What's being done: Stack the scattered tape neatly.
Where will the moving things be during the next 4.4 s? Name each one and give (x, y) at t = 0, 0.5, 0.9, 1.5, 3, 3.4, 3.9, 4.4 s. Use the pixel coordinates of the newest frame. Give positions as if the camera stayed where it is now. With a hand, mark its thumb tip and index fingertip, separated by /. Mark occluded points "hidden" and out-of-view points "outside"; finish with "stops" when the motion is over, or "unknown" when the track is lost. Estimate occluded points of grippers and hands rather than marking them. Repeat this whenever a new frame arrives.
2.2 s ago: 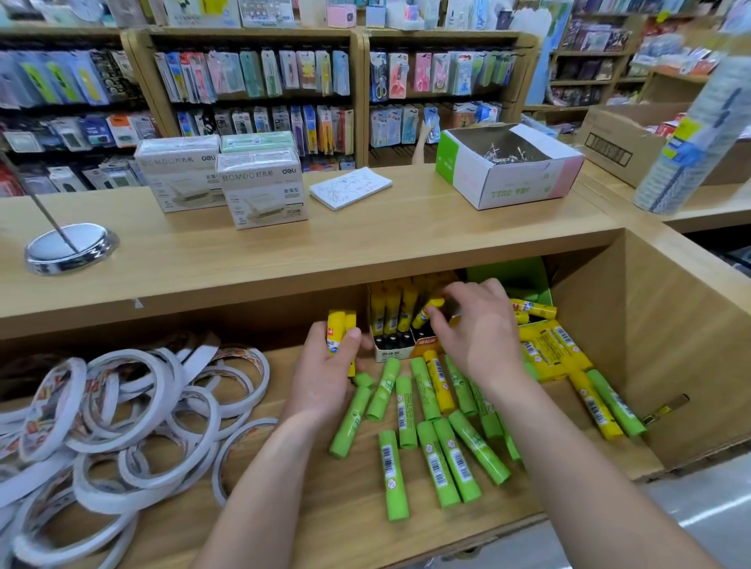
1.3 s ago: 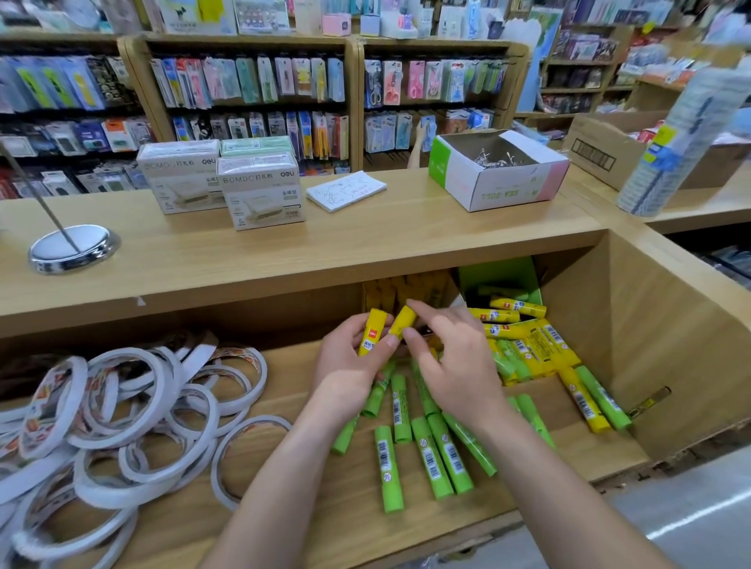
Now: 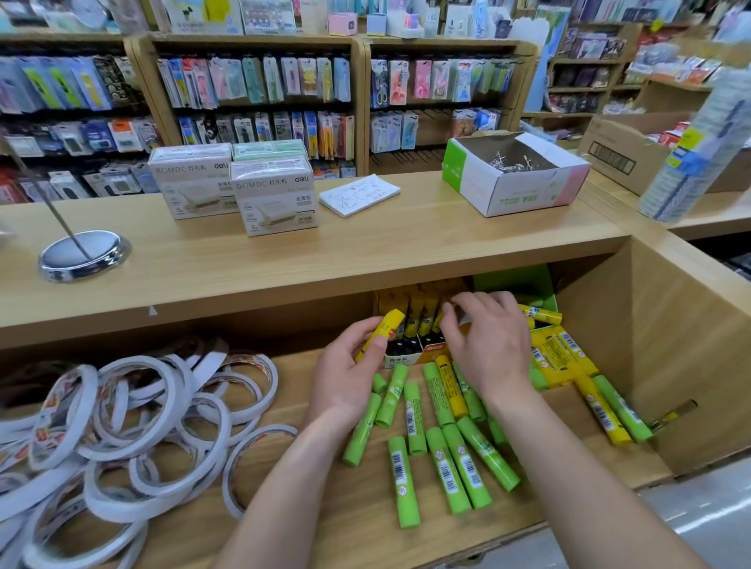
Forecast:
yellow glue stick: (381, 332) (401, 329) (448, 339) (478, 305) hidden hidden hidden hidden
green glue stick: (404, 481) (404, 481) (404, 481) (404, 481) (404, 481) (404, 481) (398, 473) (393, 465)
green glue stick: (622, 408) (622, 408) (622, 408) (622, 408) (622, 408) (622, 408) (620, 390) (622, 385)
left hand: (381, 334)/(389, 317) (396, 343)/(403, 320) (438, 361)/(437, 341) (422, 333)/(420, 301) (421, 336)/(422, 302) (425, 333)/(421, 297) (487, 401)/(475, 368) (484, 392)/(458, 356)
right hand: (451, 306)/(453, 308) (452, 316)/(458, 305) (459, 337)/(467, 321) (488, 301)/(485, 281) (459, 327)/(465, 306) (450, 335)/(463, 300) (595, 426)/(589, 410) (590, 428)/(584, 398)

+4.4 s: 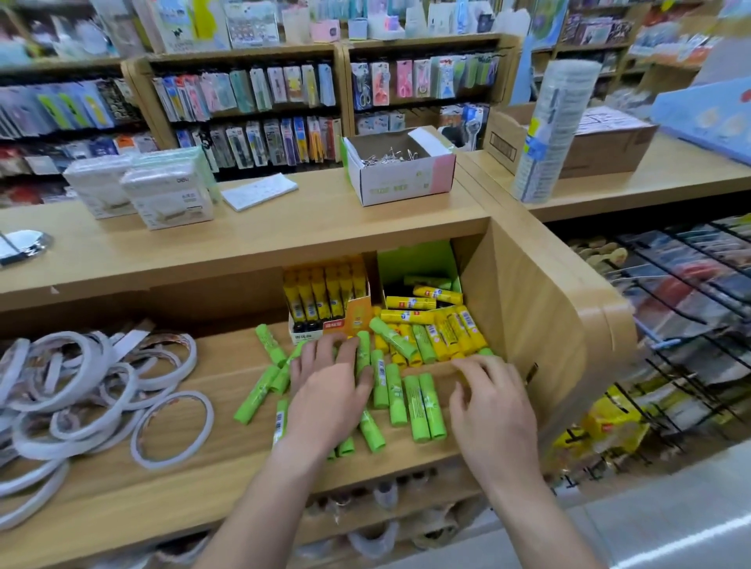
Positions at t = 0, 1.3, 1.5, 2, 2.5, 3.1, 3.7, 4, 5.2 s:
yellow glue stick: hidden hidden (347, 354) (338, 324) (319, 344) (309, 335) (314, 331) (317, 332) (322, 334)
yellow glue stick: hidden hidden hidden (378, 319) (340, 347) (327, 345) (327, 337) stops
yellow glue stick: hidden hidden hidden (398, 322) (356, 337) (339, 340) stops
green glue stick: (280, 425) (266, 435) stops
green glue stick: (486, 353) hidden hidden (489, 378) stops
left hand: (368, 363)/(354, 333) (364, 357)/(352, 327) (361, 352)/(350, 321) (342, 329)/(344, 314) (330, 335)/(329, 321) (333, 332)/(332, 314) (333, 326)/(330, 311) (338, 330)/(334, 312) (340, 332)/(335, 312)
right hand: (460, 393)/(457, 367) (399, 317)/(400, 300) (403, 312)/(401, 294) (376, 325)/(371, 321) (351, 337)/(357, 318) (344, 354)/(339, 348) (426, 329)/(444, 314) (382, 341)/(410, 322) (372, 354)/(405, 328)

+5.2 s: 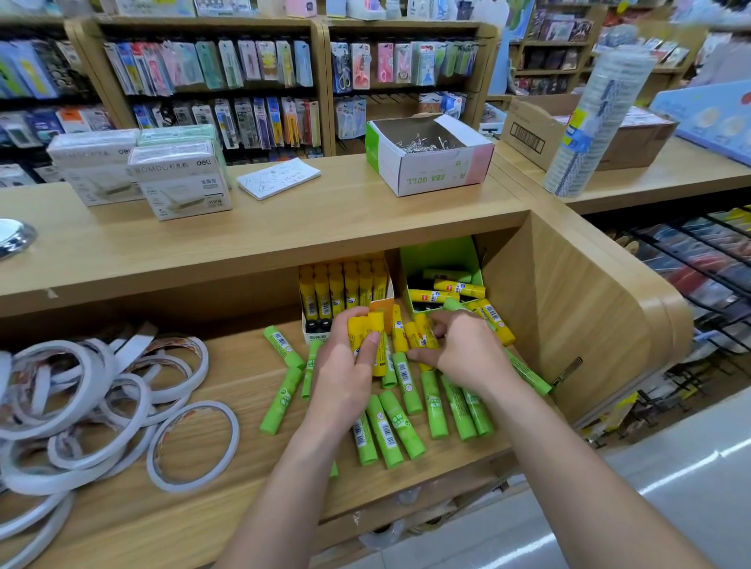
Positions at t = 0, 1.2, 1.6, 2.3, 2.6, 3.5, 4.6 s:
yellow glue stick: (356, 333) (330, 323) (286, 336) (277, 327) (290, 320) stops
yellow glue stick: (364, 333) (344, 331) (305, 330) (296, 329) (307, 321) (300, 314) (300, 314)
yellow glue stick: (377, 341) (358, 330) (324, 342) (313, 340) (324, 334) (315, 324) (315, 325)
yellow glue stick: hidden (405, 314) (344, 330) (388, 308) (416, 287) (380, 294) (372, 296)
left hand: (374, 330)/(366, 309) (352, 317)/(343, 294) (312, 325)/(300, 303) (310, 322)/(295, 297) (323, 319)/(307, 295) (314, 308)/(297, 314) (314, 311)/(299, 304)
right hand: (403, 352)/(430, 323) (393, 326)/(388, 325) (327, 336)/(329, 338) (376, 304)/(372, 292) (412, 266)/(394, 259) (382, 292)/(380, 278) (385, 292)/(376, 283)

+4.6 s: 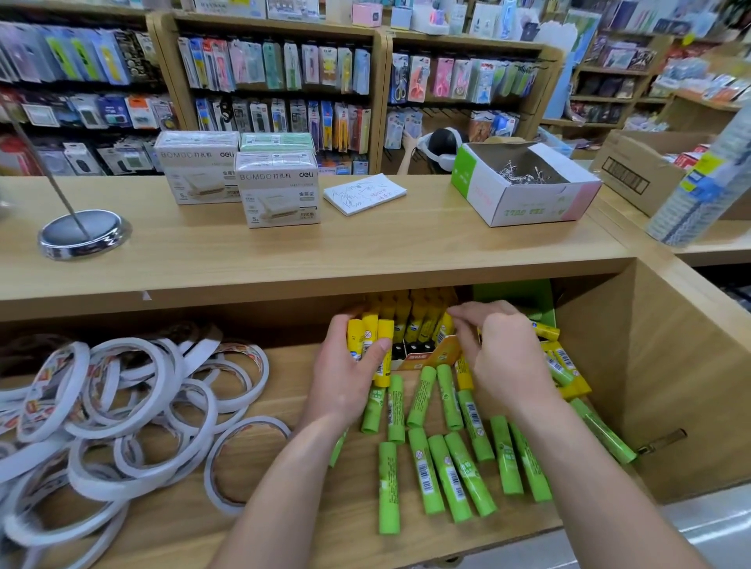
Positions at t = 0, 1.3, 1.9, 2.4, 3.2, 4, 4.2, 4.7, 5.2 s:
yellow glue stick: (354, 338) (337, 347) (336, 351) (332, 353) (337, 355) (365, 366) (336, 357) (317, 353) (319, 351)
yellow glue stick: (370, 337) (358, 348) (356, 350) (353, 350) (356, 353) (382, 375) (352, 359) (333, 357) (343, 357)
yellow glue stick: (384, 351) (451, 326) (437, 328) (436, 330) (434, 333) hidden hidden hidden hidden
yellow glue stick: hidden hidden hidden hidden hidden (402, 376) (437, 334) (425, 333) (418, 332)
left hand: (385, 336)/(368, 326) (368, 350)/(361, 324) (366, 348)/(358, 329) (365, 349)/(354, 329) (371, 349)/(361, 326) (410, 379)/(396, 359) (370, 361)/(365, 350) (343, 344)/(343, 332) (351, 349)/(346, 336)
right hand: (460, 324)/(450, 312) (464, 318)/(461, 297) (444, 320)/(441, 304) (443, 321)/(433, 311) (437, 356)/(440, 317) (409, 355)/(404, 344) (451, 324)/(452, 308) (430, 332)/(426, 317) (434, 331)/(429, 319)

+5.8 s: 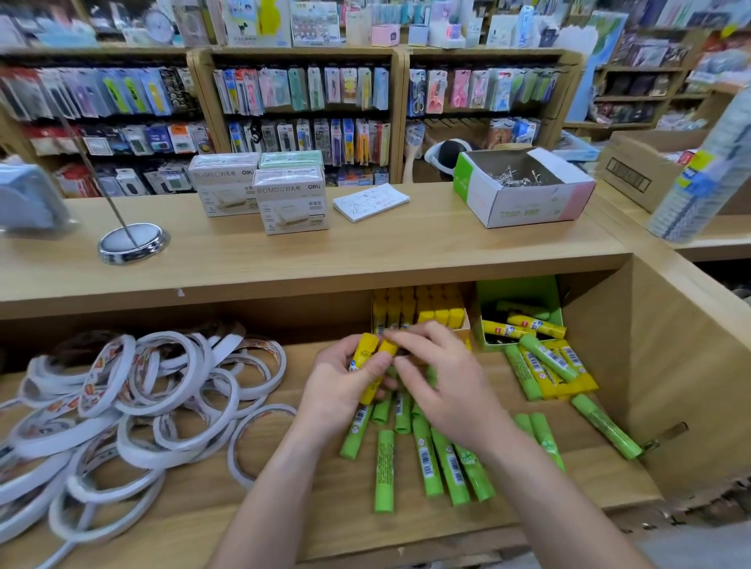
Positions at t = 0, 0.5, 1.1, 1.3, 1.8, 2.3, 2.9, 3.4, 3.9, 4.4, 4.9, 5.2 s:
yellow glue stick: (363, 352) (350, 361) (340, 364) (348, 347) (336, 346) (342, 349) (372, 345) (406, 323) (397, 332) stops
yellow glue stick: (380, 366) (405, 353) (424, 343) (422, 327) (412, 333) (406, 332) hidden hidden hidden hidden (410, 330) (410, 330)
green glue stick: (607, 426) (607, 426) (607, 426) (607, 426) (607, 426) (607, 426) (607, 426) (607, 426) (607, 426) (607, 426) (600, 419) (595, 415)
left hand: (390, 355)/(392, 348) (377, 363)/(376, 349) (337, 357)/(361, 347) (350, 356)/(360, 337) (343, 354)/(340, 326) (352, 356)/(343, 342) (372, 357)/(366, 334) (368, 352)/(369, 338) (372, 360)/(379, 344) (369, 359)/(377, 345) (460, 407)/(453, 381) (572, 511)/(564, 450)
right hand: (399, 356)/(386, 332) (425, 355)/(430, 346) (427, 332)/(422, 310) (424, 324)/(423, 306) (417, 328)/(418, 314) (415, 338)/(416, 316) (394, 338)/(389, 319) (409, 317)/(409, 303) (395, 325)/(399, 316) (405, 337)/(398, 317) (552, 393)/(547, 368) (597, 457)/(590, 425)

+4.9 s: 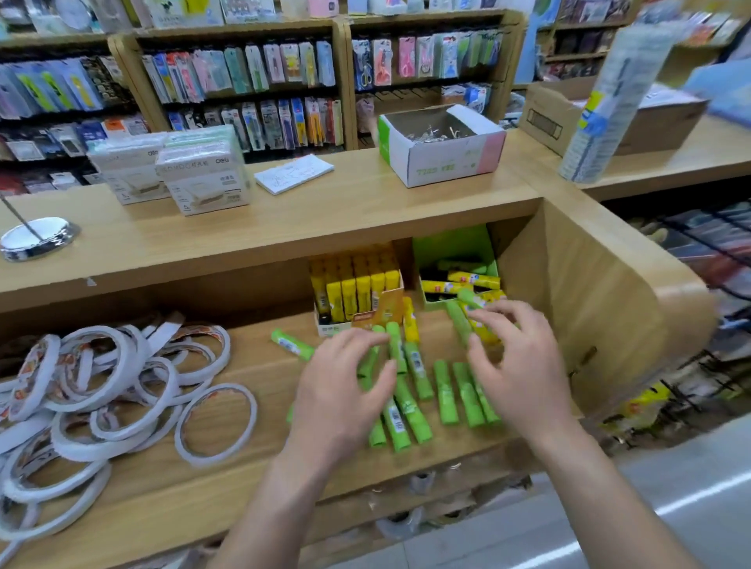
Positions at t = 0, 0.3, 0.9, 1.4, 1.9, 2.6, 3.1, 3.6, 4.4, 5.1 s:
yellow glue stick: hidden hidden hidden hidden (473, 316) (489, 345) (498, 376) (482, 389) (472, 397) (465, 374)
yellow glue stick: hidden hidden hidden hidden (489, 315) (492, 318) (500, 352) (501, 379) (478, 382) (470, 361)
yellow glue stick: hidden hidden hidden hidden (505, 315) (510, 320) (518, 351) (527, 386) (517, 377) (492, 346)
yellow glue stick: hidden hidden (528, 311) (528, 311) (528, 311) (528, 313) (536, 336) (524, 351) (523, 361) (511, 336)
green glue stick: (389, 413) (389, 413) (384, 387) (372, 394) (350, 396) stops
left hand: (391, 360)/(387, 337) (503, 440)/(497, 388) (479, 405)/(464, 357) (474, 388)/(465, 356) (456, 378)/(451, 326) (481, 369)/(480, 323) (488, 389)/(473, 326) (494, 405)/(482, 357) (488, 408)/(477, 368) (476, 374)/(471, 348)
right hand: (478, 336)/(475, 314) (525, 390)/(521, 363) (512, 376)/(496, 343) (486, 343)/(479, 321) (465, 361)/(459, 336) (493, 365)/(488, 334) (500, 380)/(494, 346) (514, 400)/(510, 360) (516, 382)/(508, 352) (496, 345)/(494, 322)

